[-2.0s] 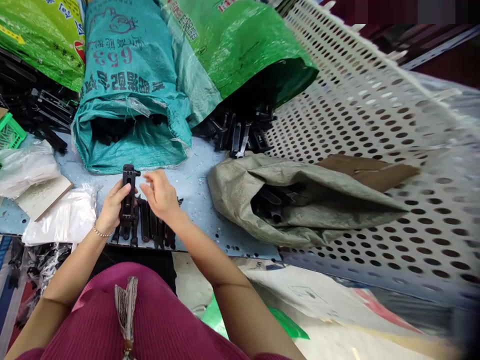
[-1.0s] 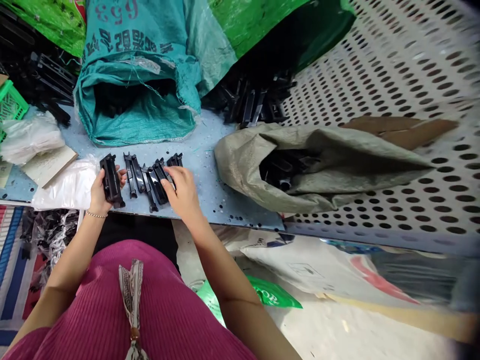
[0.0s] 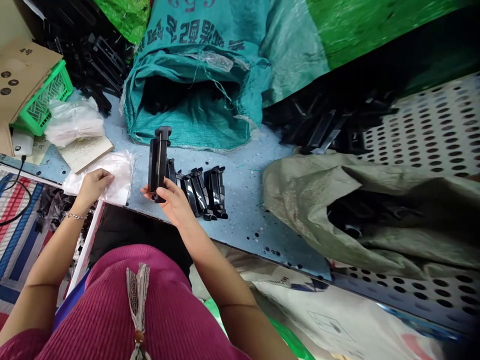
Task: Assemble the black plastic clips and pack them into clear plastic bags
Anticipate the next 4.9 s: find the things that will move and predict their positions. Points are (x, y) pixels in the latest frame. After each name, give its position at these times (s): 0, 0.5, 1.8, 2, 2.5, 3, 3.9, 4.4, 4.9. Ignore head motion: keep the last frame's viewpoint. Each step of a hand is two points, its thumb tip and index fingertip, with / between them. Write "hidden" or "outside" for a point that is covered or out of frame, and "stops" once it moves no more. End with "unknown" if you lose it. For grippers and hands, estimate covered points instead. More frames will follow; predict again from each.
black plastic clip: (158, 163) (129, 156) hidden hidden hidden hidden hidden hidden hidden
black plastic clip: (171, 172) (171, 172) (163, 180) (151, 186) (158, 175) (136, 160) (132, 191) (133, 194) (83, 227)
clear plastic bag: (109, 178) (108, 181) (58, 248) hidden hidden hidden hidden hidden hidden
clear plastic bag: hidden hidden hidden hidden (115, 180) (114, 183) (118, 174) (119, 181) (82, 216)
left hand: (115, 178)/(110, 180) (98, 181)/(108, 180) (90, 239)/(88, 236) (99, 223)/(98, 220) (119, 179)/(110, 183) (111, 182)/(106, 179) (108, 198)/(121, 178) (110, 206)/(119, 192) (89, 249)/(100, 241)
right hand: (155, 188)/(153, 183) (128, 174)/(127, 175) (168, 186)/(170, 178) (164, 193)/(163, 186) (158, 185)/(155, 185) (133, 172)/(131, 173) (130, 197)/(127, 203) (132, 199)/(126, 205) (149, 209)/(142, 199)

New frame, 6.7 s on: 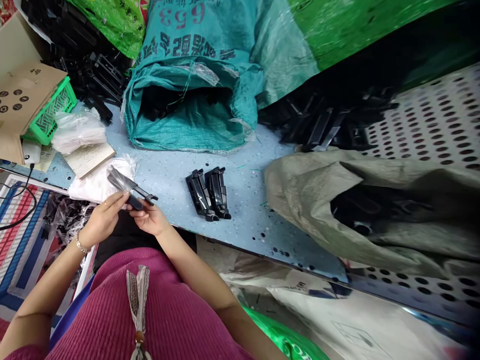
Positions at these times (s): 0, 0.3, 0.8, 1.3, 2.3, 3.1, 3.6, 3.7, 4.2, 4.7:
black plastic clip: (131, 190) (131, 196) (77, 233) hidden hidden hidden hidden hidden hidden hidden
black plastic clip: (199, 194) (199, 194) (199, 194) (168, 191) (126, 171) (92, 230) hidden hidden hidden hidden
black plastic clip: (218, 193) (218, 193) (218, 193) (218, 193) (218, 193) (218, 193) (196, 186) (192, 187) (186, 181) (131, 168)
clear plastic bag: (120, 180) (118, 183) (68, 225) (77, 259) hidden hidden hidden hidden hidden hidden
clear plastic bag: hidden hidden hidden hidden (111, 185) (91, 223) (77, 259) hidden hidden hidden
left hand: (112, 207)/(125, 190) (108, 209)/(113, 195) (96, 248)/(103, 240) (107, 231)/(105, 233) (103, 185)/(111, 183) (97, 250)/(108, 240) (101, 228)/(97, 236) (108, 222)/(105, 231) (120, 183)/(112, 185) (104, 187)/(103, 188)
right hand: (131, 202)/(129, 204) (138, 206)/(131, 210) (155, 208)/(148, 197) (175, 201)/(162, 197) (129, 180)/(128, 183) (149, 215)/(142, 206) (202, 195)/(192, 187) (200, 196)/(190, 192) (190, 192)/(187, 193) (131, 180)/(127, 184)

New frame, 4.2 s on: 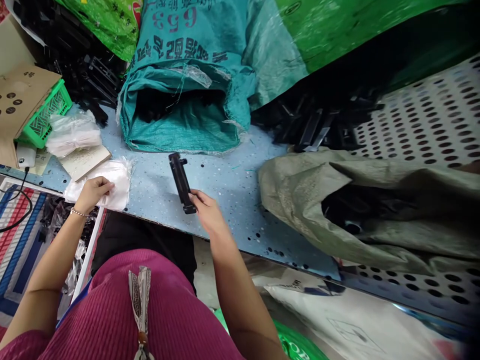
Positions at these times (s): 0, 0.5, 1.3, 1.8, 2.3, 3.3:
black plastic clip: (181, 183) (125, 170) (111, 193) hidden hidden hidden
left hand: (116, 185)/(109, 187) (100, 190)/(99, 191) (118, 230)/(135, 210) unknown
right hand: (185, 193)/(182, 194) (126, 182)/(123, 186) (121, 210)/(121, 214) (135, 213)/(131, 209) (144, 118)/(142, 107) (173, 160)/(167, 175)

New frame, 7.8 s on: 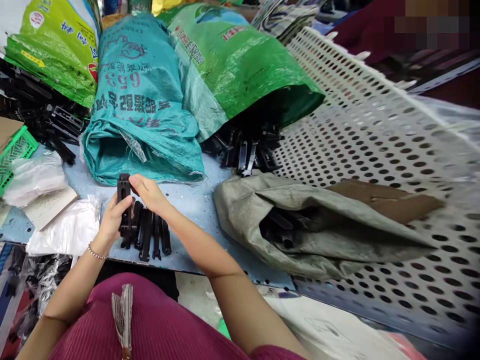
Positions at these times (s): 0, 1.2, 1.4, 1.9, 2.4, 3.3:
black plastic clip: (162, 234) (162, 234) (162, 234) (162, 234) (157, 233) (190, 215)
black plastic clip: (125, 200) (126, 220) stops
black plastic clip: hidden hidden (129, 162) (120, 217) (108, 216) (107, 274)
left hand: (132, 198)/(130, 200) (126, 214)/(122, 200) (120, 205)/(115, 195) (129, 213)/(125, 204) (114, 205)/(110, 205) (111, 252)/(118, 268)
right hand: (132, 177)/(134, 191) (116, 139)/(113, 141) (138, 170)/(134, 173) (123, 196)/(127, 196) (147, 235)/(149, 224) (128, 261)/(120, 257)

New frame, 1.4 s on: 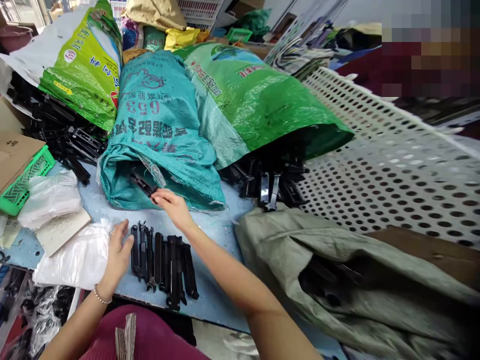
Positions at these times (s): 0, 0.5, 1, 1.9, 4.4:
black plastic clip: (187, 268) (187, 268) (177, 273) (209, 252) (209, 252)
black plastic clip: (140, 250) (140, 250) (140, 250) (140, 250) (127, 252)
black plastic clip: (145, 186) (137, 251) (121, 246) (119, 320) hidden
left hand: (134, 233)/(128, 220) (149, 250)/(142, 236) (130, 235)/(124, 233) (125, 292)/(131, 313) (66, 332)/(65, 323)
right hand: (154, 196)/(149, 198) (142, 228)/(144, 225) (164, 272)/(165, 258) (143, 305)/(133, 298) (139, 245)/(132, 242)

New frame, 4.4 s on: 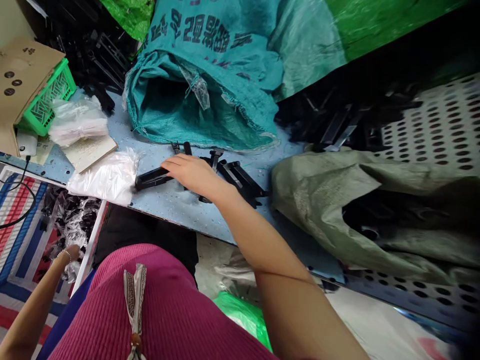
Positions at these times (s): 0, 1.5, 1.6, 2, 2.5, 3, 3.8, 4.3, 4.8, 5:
black plastic clip: (212, 165) (212, 165) (212, 165) (212, 165) (212, 165) (212, 165) (212, 165) (212, 165) (206, 169) (186, 180)
black plastic clip: (182, 150) (182, 150) (182, 150) (182, 150) (162, 165) (162, 171) (124, 183) (130, 184) hidden hidden
black plastic clip: (153, 178) (127, 191) (129, 191) (80, 248) hidden hidden hidden hidden hidden hidden
clear plastic bag: hidden (115, 174) (117, 177) (75, 264) hidden hidden hidden hidden hidden hidden
clear plastic bag: hidden hidden hidden hidden hidden (119, 175) (114, 178) (127, 181) (70, 263) hidden
left hand: (98, 235)/(96, 230) (101, 185)/(113, 163) (105, 191)/(119, 169) (85, 250)/(91, 250) (100, 226)/(97, 230) (123, 177)/(117, 179) (104, 181)/(110, 166) (134, 221)/(155, 204) (82, 260)/(86, 251) unknown
right hand: (167, 170)/(159, 169) (130, 197)/(124, 207) (130, 196)/(125, 206) (161, 169)/(156, 163) (166, 187)/(158, 191) (174, 187)/(171, 184) (140, 198)/(134, 194) (138, 201)/(136, 204) (206, 172)/(208, 159) (189, 187)/(174, 184)

